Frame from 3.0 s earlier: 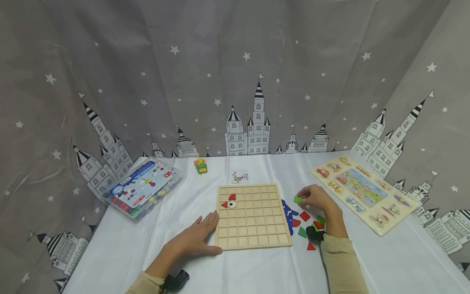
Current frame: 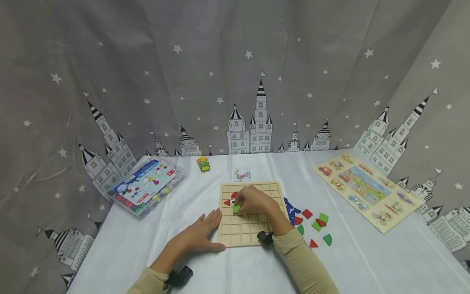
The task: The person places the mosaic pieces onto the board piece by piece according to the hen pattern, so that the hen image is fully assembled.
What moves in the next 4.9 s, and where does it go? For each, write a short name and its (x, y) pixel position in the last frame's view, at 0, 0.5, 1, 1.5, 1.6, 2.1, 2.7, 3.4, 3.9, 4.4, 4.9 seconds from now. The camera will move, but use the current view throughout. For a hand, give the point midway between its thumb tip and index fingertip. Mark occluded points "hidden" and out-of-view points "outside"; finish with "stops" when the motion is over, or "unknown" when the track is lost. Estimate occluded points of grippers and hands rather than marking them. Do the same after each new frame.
right hand: (229, 210) (227, 211) (227, 211) (227, 211) (227, 211) (232, 204) (271, 197) (303, 204) (308, 214) (310, 212) (314, 213)

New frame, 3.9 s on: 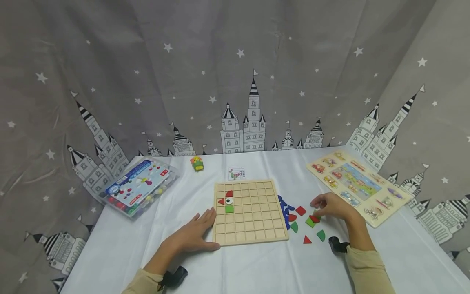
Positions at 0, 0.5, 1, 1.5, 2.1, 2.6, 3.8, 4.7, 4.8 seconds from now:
light green square tile: (316, 213) (316, 210) (318, 209) (317, 208) (316, 207) (312, 206) (286, 201) (280, 201) (279, 202)
right hand: (302, 211) (304, 210) (307, 210) (309, 210) (307, 209) (302, 207) (278, 202) (272, 202) (271, 203)

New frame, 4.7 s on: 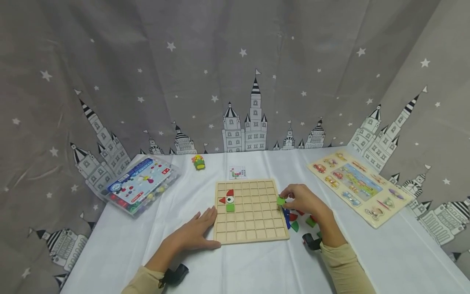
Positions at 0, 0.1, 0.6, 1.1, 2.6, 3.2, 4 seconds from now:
light green square tile: (281, 201) (280, 202) (277, 203) (273, 203) (245, 208) (231, 214) (231, 216)
right hand: (273, 202) (272, 202) (269, 203) (264, 203) (237, 208) (224, 215) (223, 217)

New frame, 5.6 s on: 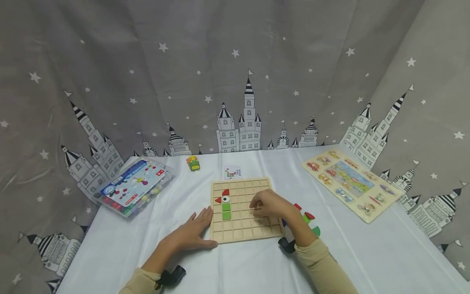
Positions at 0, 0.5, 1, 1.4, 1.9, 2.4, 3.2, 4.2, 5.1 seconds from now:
dark green quarter-circle tile: hidden (291, 223) (291, 223) (292, 224) (293, 225) (293, 225) (294, 224) (291, 221) (270, 216)
right hand: (243, 210) (267, 213) (280, 222) (283, 225) (284, 224) (284, 225) (284, 226) (281, 222) (261, 218)

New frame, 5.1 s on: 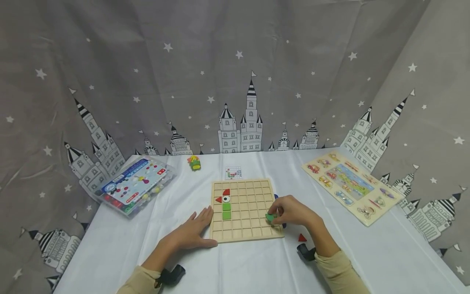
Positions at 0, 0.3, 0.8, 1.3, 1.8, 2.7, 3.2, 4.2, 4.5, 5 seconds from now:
dark green quarter-circle tile: (270, 217) (260, 217) (243, 217) (231, 221) (227, 224) stops
right hand: (262, 219) (251, 219) (234, 219) (223, 223) (219, 225) (218, 226) (219, 226) (244, 218) (256, 216) (274, 216)

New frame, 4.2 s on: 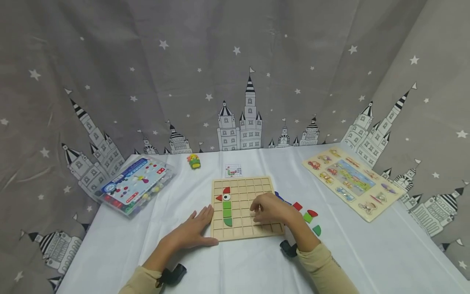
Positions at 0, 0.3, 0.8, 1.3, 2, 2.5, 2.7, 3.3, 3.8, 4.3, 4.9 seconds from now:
light green square tile: (308, 217) hidden hidden hidden (307, 216) (307, 217) (307, 217) (304, 216) (299, 214) (288, 211) (269, 212)
right hand: (244, 216) (256, 214) (275, 214) (289, 217) (296, 218) (298, 219) (298, 219) (295, 218) (290, 216) (280, 214) (263, 214)

